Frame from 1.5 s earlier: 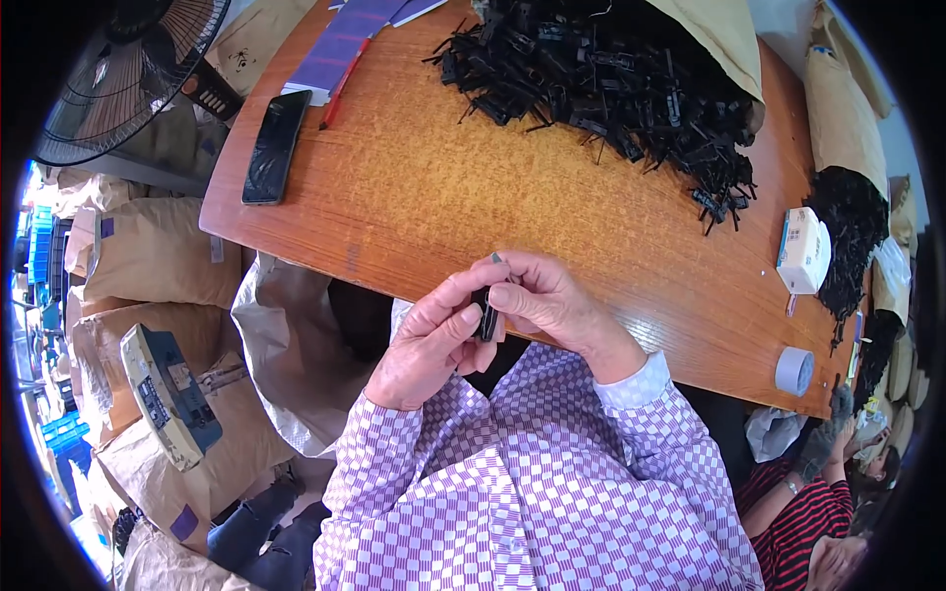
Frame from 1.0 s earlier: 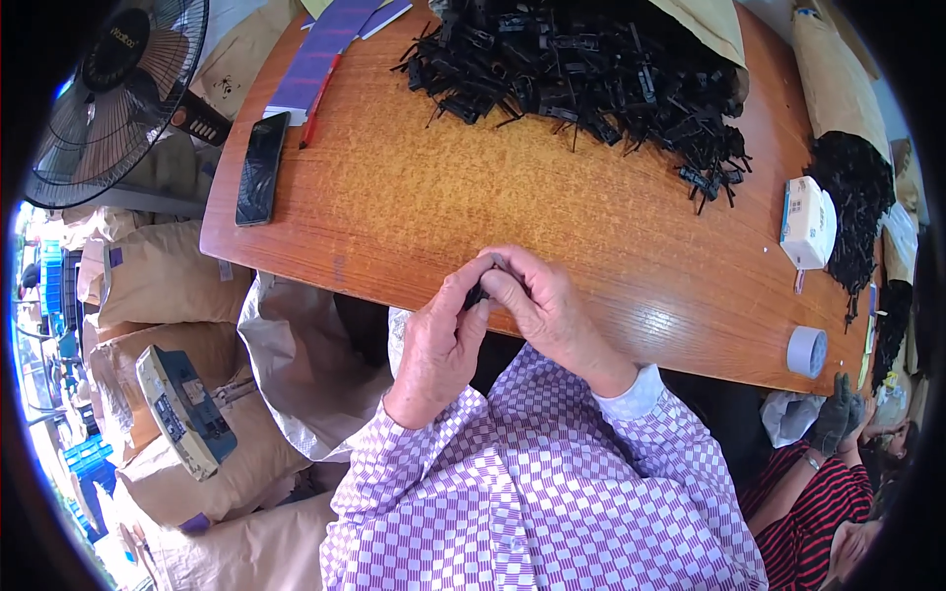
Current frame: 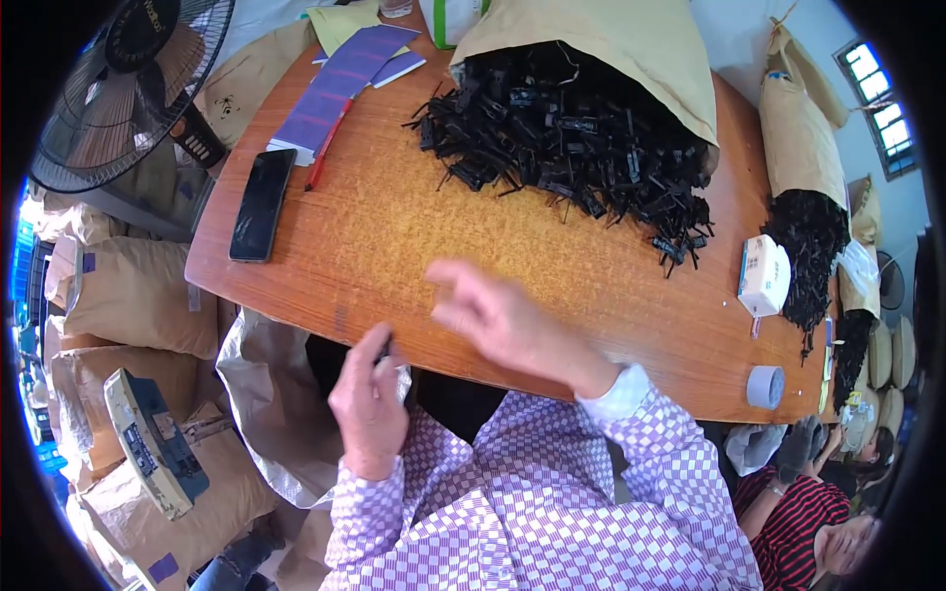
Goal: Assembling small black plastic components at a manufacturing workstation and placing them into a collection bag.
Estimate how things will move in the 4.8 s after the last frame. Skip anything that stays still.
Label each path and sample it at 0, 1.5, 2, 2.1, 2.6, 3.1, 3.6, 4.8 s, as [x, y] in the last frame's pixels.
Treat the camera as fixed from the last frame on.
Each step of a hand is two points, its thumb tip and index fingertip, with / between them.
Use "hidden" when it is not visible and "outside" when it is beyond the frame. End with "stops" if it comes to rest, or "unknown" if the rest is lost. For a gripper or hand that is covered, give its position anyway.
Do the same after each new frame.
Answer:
small black plastic part: hidden [474, 333] [450, 339] [422, 326] [485, 351] [474, 339] [442, 335] hidden
small metal trimming blade: hidden hidden hidden hidden [513, 321] [498, 321] [445, 338] hidden
left hand: [377, 360]/[376, 329] [485, 347]/[476, 315] [457, 342]/[448, 321] [443, 337]/[432, 313] [473, 350]/[484, 310] [474, 354]/[481, 316] [442, 351]/[443, 318] [459, 315]/[475, 296]
right hand: [445, 304]/[443, 264] [494, 339]/[490, 338] [464, 336]/[458, 332] [469, 329]/[460, 321] [493, 340]/[484, 331] [490, 333]/[475, 327] [451, 342]/[432, 329] [505, 325]/[495, 312]

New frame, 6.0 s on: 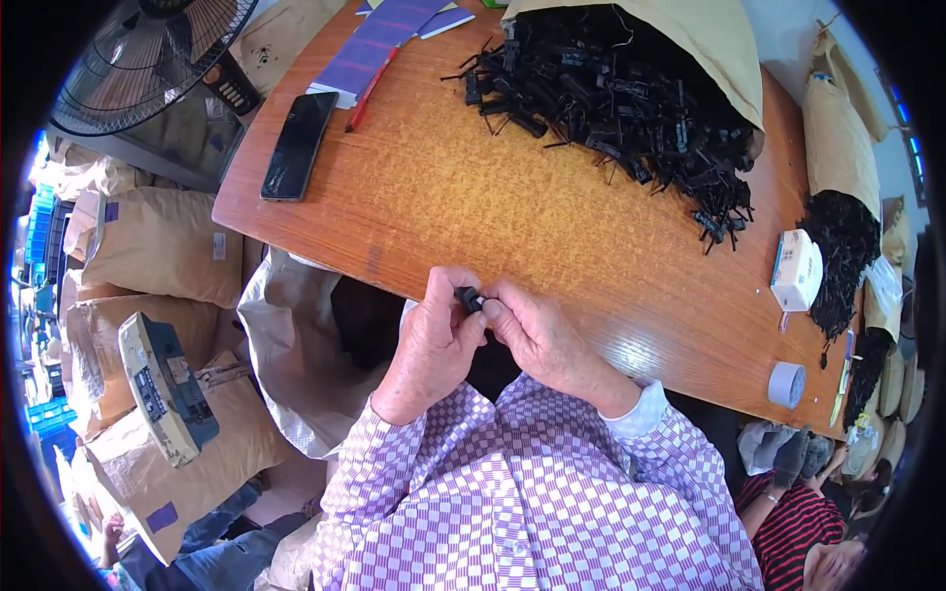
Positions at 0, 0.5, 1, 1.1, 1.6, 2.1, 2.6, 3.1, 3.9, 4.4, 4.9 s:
small black plastic part: [469, 300] [491, 299] [509, 285] [527, 298] [498, 294] [469, 279] [421, 271] hidden hidden hidden hidden
small black plastic part: [528, 123] [528, 123] [528, 123] [528, 123] [528, 123] [528, 123] [528, 123] [538, 122] [528, 277] [507, 279] [484, 279]
small metal trimming blade: [480, 301] [500, 297] [571, 275] [570, 273] [533, 275] [472, 282] hidden hidden hidden [529, 287] [494, 283]
left hand: [480, 312]/[470, 287] [499, 306]/[498, 281] [499, 279]/[500, 241] [517, 296]/[523, 254] [495, 305]/[503, 262] [465, 294]/[469, 258] [415, 288]/[419, 254] [356, 316]/[351, 285] [494, 260]/[531, 253] [518, 297]/[508, 261] [495, 296]/[486, 268]
right hand: [487, 306]/[490, 315] [504, 304]/[497, 301] [549, 287]/[535, 277] [549, 289]/[537, 282] [514, 281]/[502, 275] [477, 284]/[461, 269] [426, 276]/[419, 256] [539, 146]/[551, 120] [544, 300]/[549, 281] [542, 294]/[533, 284] [500, 289]/[502, 293]

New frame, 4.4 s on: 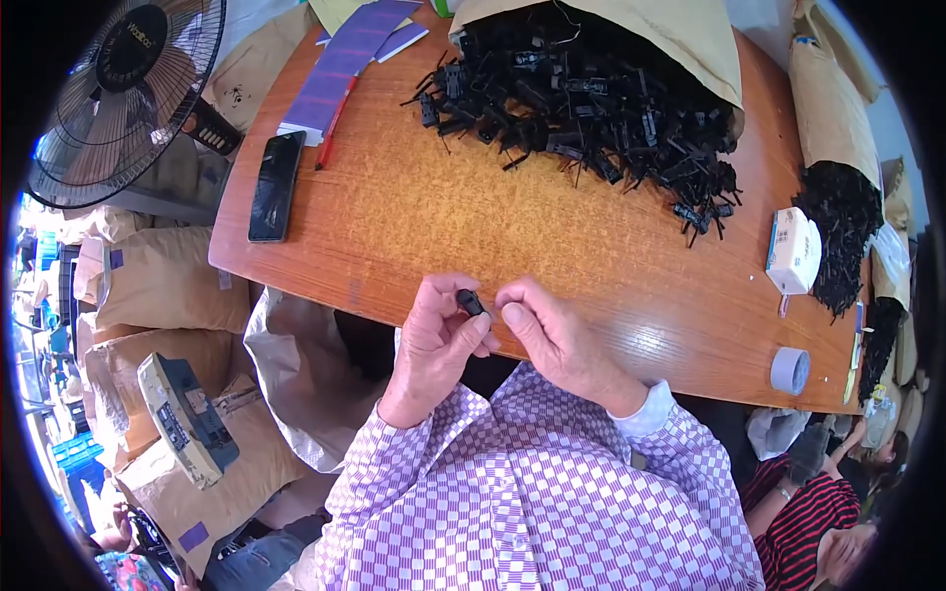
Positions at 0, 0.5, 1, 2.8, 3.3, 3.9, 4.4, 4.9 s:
small black plastic part: [470, 303] [450, 305] [433, 290] [370, 320] hidden hidden hidden hidden
small black plastic part: hidden hidden hidden hidden [565, 172] [551, 290] [515, 299] [572, 316]
small metal trimming blade: [494, 307] [462, 306] [477, 289] hidden hidden [573, 286] [534, 296] [573, 325]
left hand: [485, 317]/[473, 283] [467, 316]/[454, 292] [438, 295]/[429, 261] [372, 331]/[370, 304] [380, 323]/[372, 293] [560, 327]/[547, 256] [525, 325]/[521, 282] [559, 330]/[575, 300]
right hand: [506, 314]/[499, 303] [466, 311]/[472, 314] [489, 290]/[477, 285] [461, 263]/[468, 229] [573, 183]/[582, 169] [554, 298]/[553, 305] [536, 307]/[520, 291] [578, 333]/[577, 300]

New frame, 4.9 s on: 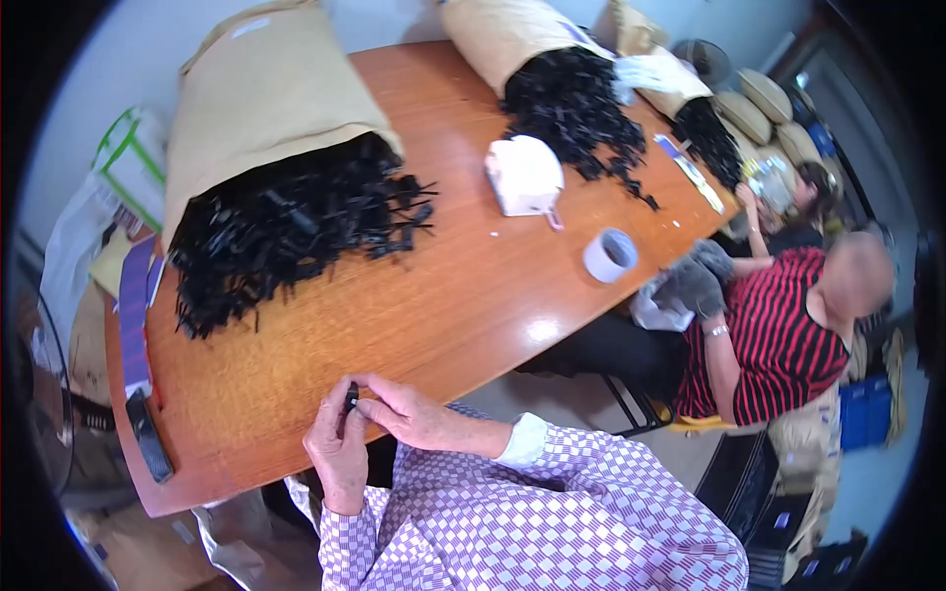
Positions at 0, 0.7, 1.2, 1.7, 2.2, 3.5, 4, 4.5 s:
small black plastic part: [352, 396] [398, 374] [394, 374] [349, 377] [305, 407] [271, 470] [297, 459] [280, 463]
small metal trimming blade: [356, 402] hidden hidden hidden [308, 409] [281, 434] [298, 433] [285, 461]
left hand: [354, 413]/[344, 384] [398, 385]/[396, 354] [397, 378]/[395, 351] [345, 401]/[334, 373] [311, 418]/[294, 396] [261, 475]/[251, 448] [315, 469]/[287, 434] [296, 467]/[276, 453]
right hand: [361, 406]/[348, 382] [405, 380]/[387, 366] [403, 370]/[381, 363] [356, 391]/[338, 368] [311, 413]/[302, 406] [277, 455]/[272, 451] [295, 457]/[306, 456] [290, 461]/[293, 459]

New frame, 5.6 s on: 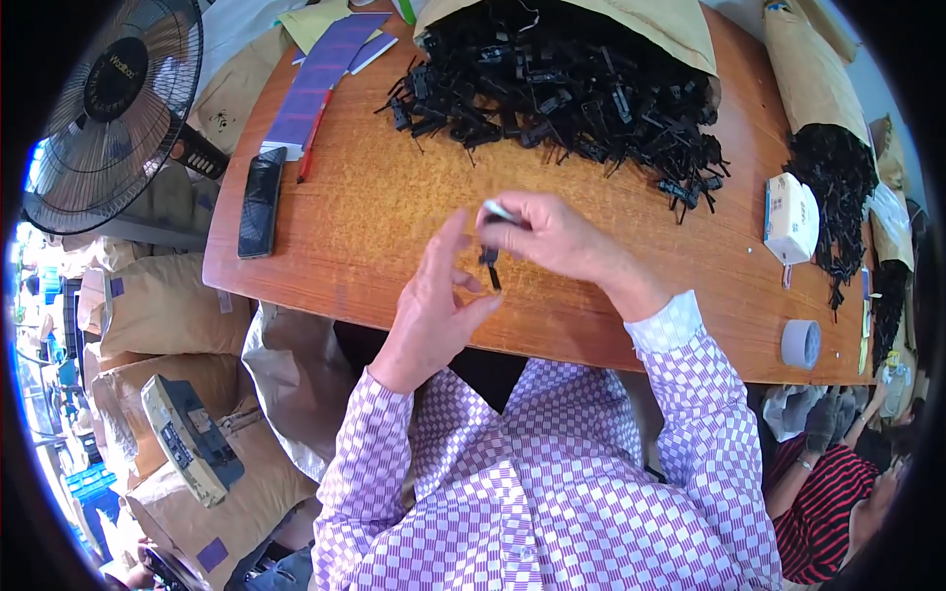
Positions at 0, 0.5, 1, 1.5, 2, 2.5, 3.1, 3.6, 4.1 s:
small black plastic part: [491, 248] [457, 290] [428, 302] [413, 284] [487, 314] [432, 302] [381, 312] hidden hidden
small black plastic part: hidden hidden hidden hidden hidden hidden hidden [478, 149] [483, 263]
small metal trimming blade: [500, 211] [473, 281] [437, 300] [472, 276] [513, 279] [444, 303] hidden hidden [532, 265]
left hand: [479, 300]/[450, 221] [477, 306]/[458, 267] [444, 310]/[429, 290] [417, 289]/[411, 257] [476, 319]/[485, 274] [435, 317]/[427, 278] [388, 330]/[380, 297] [343, 340]/[330, 310] [459, 254]/[481, 235]
right hand: [484, 236]/[484, 234] [480, 283]/[474, 283] [442, 304]/[443, 302] [462, 290]/[454, 289] [490, 306]/[480, 297] [452, 297]/[429, 283] [386, 315]/[378, 292] [487, 166]/[508, 168] [523, 276]/[526, 286]

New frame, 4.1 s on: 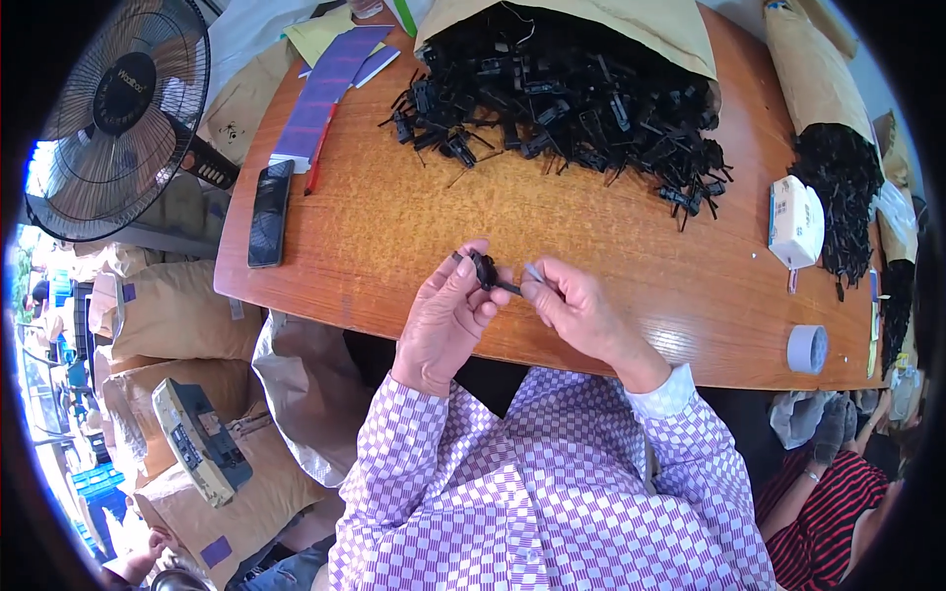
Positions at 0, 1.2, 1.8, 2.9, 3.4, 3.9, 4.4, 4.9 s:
small black plastic part: [485, 272] [397, 304] [475, 317] [338, 340] hidden hidden hidden hidden
small black plastic part: hidden hidden hidden hidden [421, 229] [450, 294] [446, 312] [404, 301]
small metal trimming blade: [534, 273] [464, 279] [502, 286] hidden [454, 235] [494, 300] [459, 313] [445, 295]
left hand: [461, 263]/[483, 245] [396, 310]/[388, 273] [481, 332]/[481, 282] [343, 348]/[335, 322] [409, 329]/[363, 272] [470, 308]/[447, 276] [463, 319]/[446, 294] [424, 310]/[404, 285]
right hand: [524, 285]/[527, 294] [446, 296]/[442, 291] [477, 315]/[472, 302] [418, 265]/[420, 242] [460, 246]/[467, 243] [489, 313]/[487, 300] [465, 318]/[469, 321] [446, 300]/[447, 301]

